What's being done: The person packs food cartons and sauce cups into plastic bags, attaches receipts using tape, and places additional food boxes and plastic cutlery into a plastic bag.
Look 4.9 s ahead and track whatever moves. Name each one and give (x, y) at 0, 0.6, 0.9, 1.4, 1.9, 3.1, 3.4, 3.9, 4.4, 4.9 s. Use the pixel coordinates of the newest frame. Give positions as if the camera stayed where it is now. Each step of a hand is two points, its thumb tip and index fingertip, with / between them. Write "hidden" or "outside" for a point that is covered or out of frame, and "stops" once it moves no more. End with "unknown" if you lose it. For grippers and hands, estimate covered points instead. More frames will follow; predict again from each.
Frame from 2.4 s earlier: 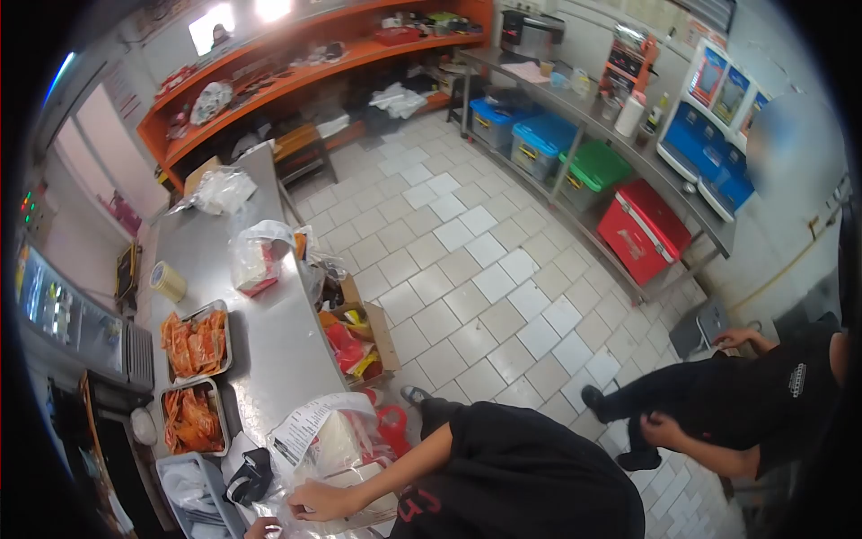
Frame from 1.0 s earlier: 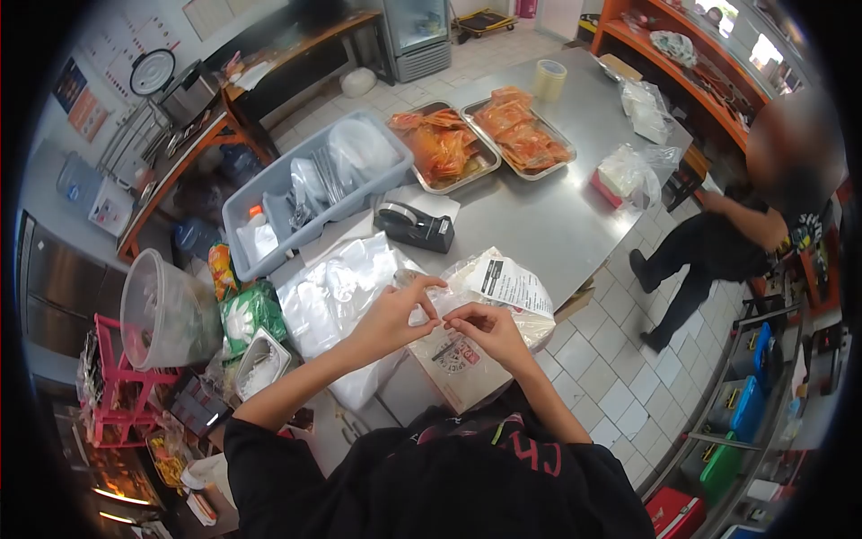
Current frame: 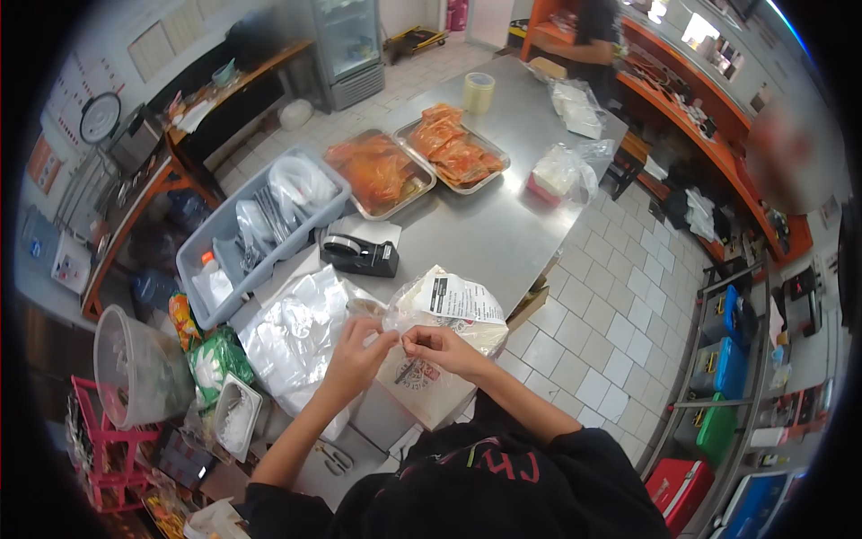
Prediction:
plastic bag of red and white food cartons: (438, 344) (446, 348) (486, 325) (544, 279) (546, 218) (530, 188) stops
left hand: (388, 347)/(391, 339) (406, 302)/(404, 303) (479, 277)/(473, 284) (547, 206)/(538, 216) (539, 135)/(530, 147) (542, 363)/(530, 365) (567, 456)/(568, 456) (535, 463)/(534, 460) (465, 446)/(467, 443) (501, 464)/(504, 462)
right hand: (410, 345)/(406, 346) (542, 339)/(532, 345) (559, 381)/(547, 381) (603, 349)/(605, 350) (609, 310)/(606, 313) (579, 280)/(574, 277) (546, 265)/(539, 269) (521, 108)/(521, 108) (526, 126)/(530, 130) (524, 125)/(531, 126)

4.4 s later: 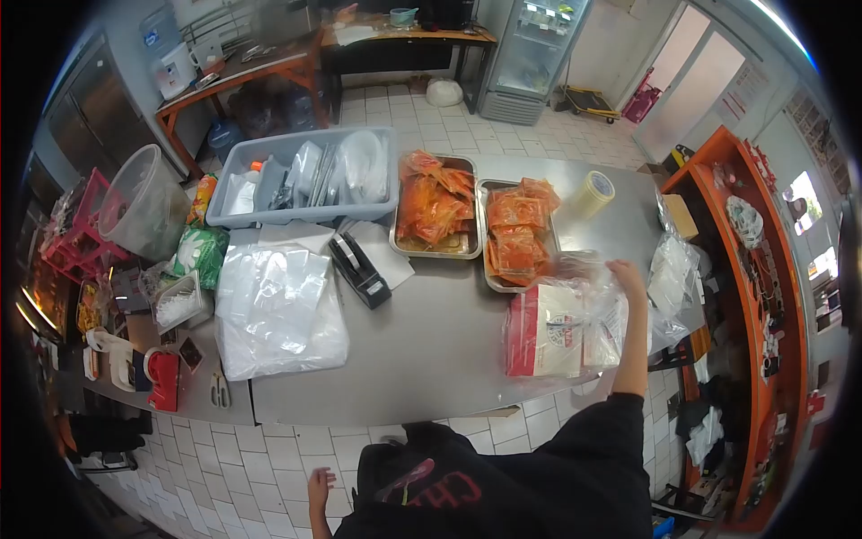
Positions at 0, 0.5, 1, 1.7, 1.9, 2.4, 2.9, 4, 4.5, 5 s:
long paper receipt: hidden hidden (102, 340) (94, 343) (119, 364) (166, 385) (169, 383) (291, 329) (314, 338) (314, 338)
red tape dispenser: (163, 377) (163, 377) (163, 377) (157, 353) (155, 329) stops
left hand: (323, 470)/(329, 469) (341, 505)/(347, 505) (161, 447)/(165, 444) (96, 347)/(94, 344) (122, 379)/(119, 373) (161, 395)/(144, 375) (169, 406)/(150, 374) (82, 299)/(82, 293) (148, 216)/(155, 209) (116, 202)/(118, 188)
right hand: (604, 266)/(606, 271) (608, 260)/(614, 264) (268, 272)/(261, 266) (160, 381)/(149, 353) (155, 356)/(156, 337) (174, 396)/(174, 379) (169, 392)/(171, 390) (270, 365)/(287, 357) (304, 434)/(331, 436) (306, 453)/(327, 448)

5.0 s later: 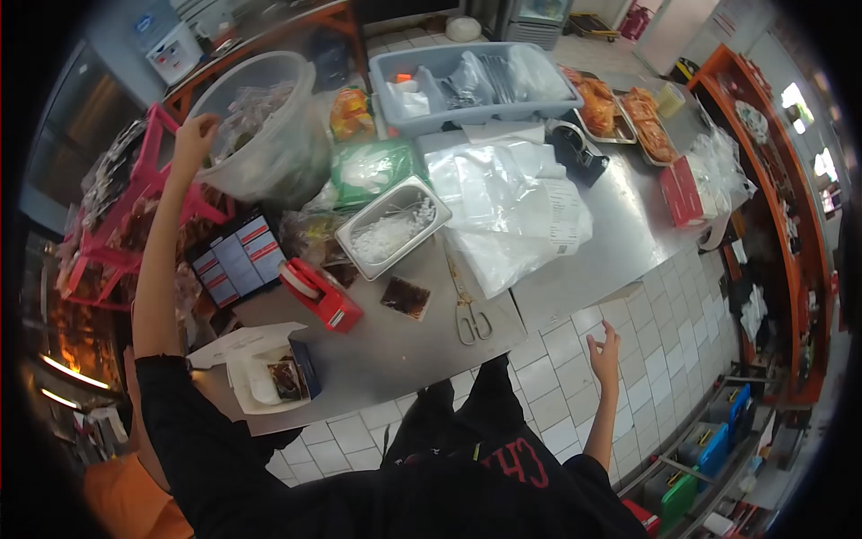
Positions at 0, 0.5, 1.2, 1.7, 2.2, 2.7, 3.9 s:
orange Mang Katsu food box: (271, 376) (271, 376) (271, 376) (271, 376) (277, 374) (366, 369) (373, 362)
small clear packet of vegetables: hidden hidden (202, 102) (240, 348) hidden hidden hidden
left hand: (214, 129)/(215, 111) (240, 169)/(244, 152) (188, 104)/(192, 103) (224, 349)/(226, 341) (249, 369)/(246, 365) (353, 374)/(317, 362) (310, 388)/(305, 382)
right hand: (590, 336)/(607, 319) (601, 382)/(615, 370) (576, 351)/(581, 341) (535, 352)/(536, 337) (442, 343)/(442, 321) (356, 389)/(365, 345) (388, 333)/(397, 330)

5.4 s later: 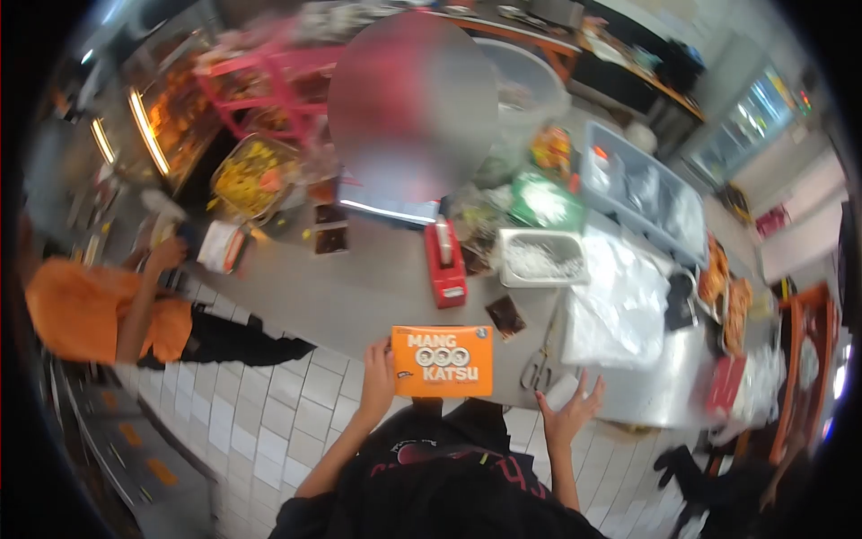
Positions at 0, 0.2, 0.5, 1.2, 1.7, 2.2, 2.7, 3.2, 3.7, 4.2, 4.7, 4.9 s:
long paper receipt: (562, 393) (560, 399) (628, 296) (603, 228) stops
orange Mang Katsu food box: (442, 361) (443, 360) (463, 359) (453, 355) (451, 358) (459, 360) (449, 363) (455, 368) (456, 366) (461, 361) (469, 344) (468, 339)
strip of clear tape: hidden hidden hidden hidden hidden hidden hidden hidden (455, 295) (487, 301) (486, 369) (491, 365)
left hand: (392, 354)/(390, 341) (397, 354)/(393, 340) (435, 378)/(445, 349) (511, 327)/(519, 333) (515, 331)/(513, 328) (442, 386)/(461, 371) (452, 397)/(471, 375) (453, 400)/(474, 383) (456, 396)/(477, 378) (464, 393)/(480, 374) (468, 379)/(484, 357) (468, 376)/(483, 346)
right hand: (549, 396)/(574, 378) (554, 410)/(576, 391) (631, 330)/(655, 335) (463, 370)/(453, 349) (452, 398)/(451, 355) (508, 310)/(509, 295) (461, 293)/(463, 292) (447, 271)/(446, 273) (457, 302)/(463, 311) (483, 312)/(488, 312) (485, 368)/(505, 367) (504, 363)/(519, 364)

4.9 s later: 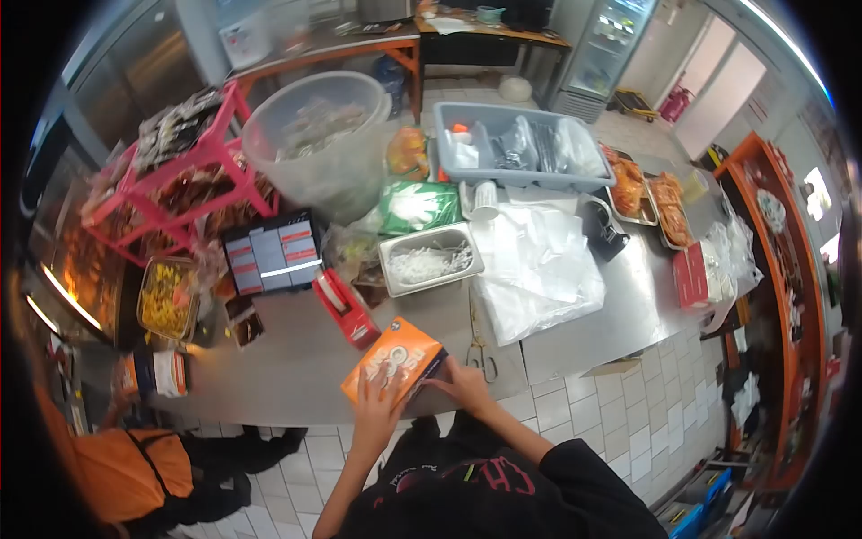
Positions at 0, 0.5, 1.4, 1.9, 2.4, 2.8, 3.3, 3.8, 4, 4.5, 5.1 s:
clear plastic bag: hidden (540, 278) (597, 255) (618, 273) (598, 270) (564, 290) (562, 298) (570, 288) (576, 290) (617, 286) (675, 267)
left hand: (405, 402)/(402, 371) (491, 342)/(487, 328) (563, 276)/(556, 271) (579, 280)/(575, 277) (563, 310)/(561, 310) (591, 305)/(589, 306) (445, 376)/(443, 356) (520, 339)/(527, 306) (540, 339)/(546, 318) (584, 322)/(587, 316) (588, 311)/(592, 302)
right hand: (437, 374)/(452, 369) (533, 271)/(539, 265) (635, 211)/(627, 211) (672, 240)/(663, 238) (646, 236)/(643, 244) (589, 322)/(591, 320) (684, 216)/(691, 227) (616, 257)/(621, 229) (625, 269)/(628, 239) (616, 268)/(624, 266) (700, 224)/(693, 216)

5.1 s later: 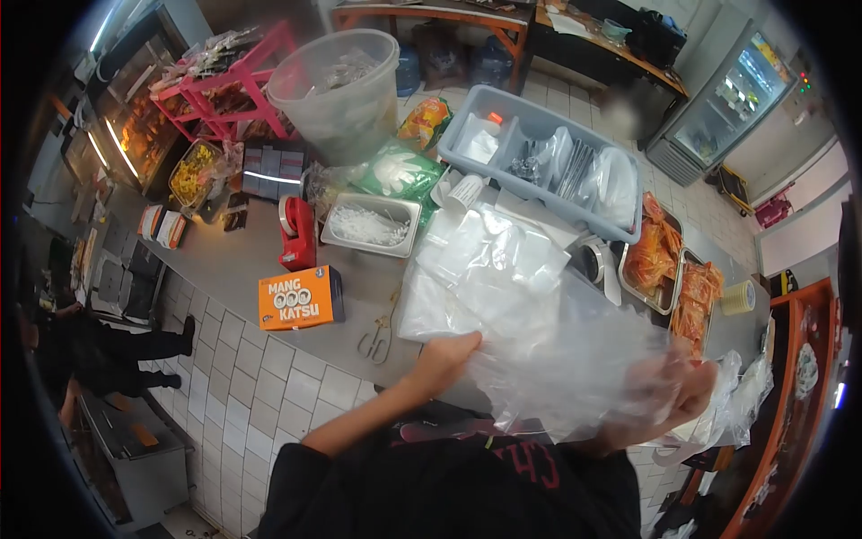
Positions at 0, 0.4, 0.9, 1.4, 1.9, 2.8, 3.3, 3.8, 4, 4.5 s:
orange Mang Katsu food box: (300, 298) (300, 298) (296, 301) (306, 298) (309, 298) (309, 295) (355, 282) (481, 365) (488, 362) (481, 343)
clear plastic bag: (566, 371) (505, 329) (456, 374) (381, 360) (381, 360) (381, 360) (438, 371) (412, 337) (425, 305) (518, 328)
left hand: (464, 352)/(470, 345) (433, 306)/(457, 276) (455, 321)/(473, 311) (302, 340)/(310, 338) (293, 338)/(298, 337) (303, 337)/(299, 344) (421, 336)/(421, 322) (389, 339)/(400, 331) (418, 311)/(414, 284) (415, 314)/(413, 281)
right hand: (656, 340)/(653, 322) (602, 270)/(622, 287) (315, 319)/(287, 279) (313, 333)/(287, 301) (304, 322)/(290, 303) (297, 324)/(269, 283) (348, 331)/(307, 261) (465, 393)/(455, 340) (467, 387)/(466, 334) (604, 447)/(614, 431)

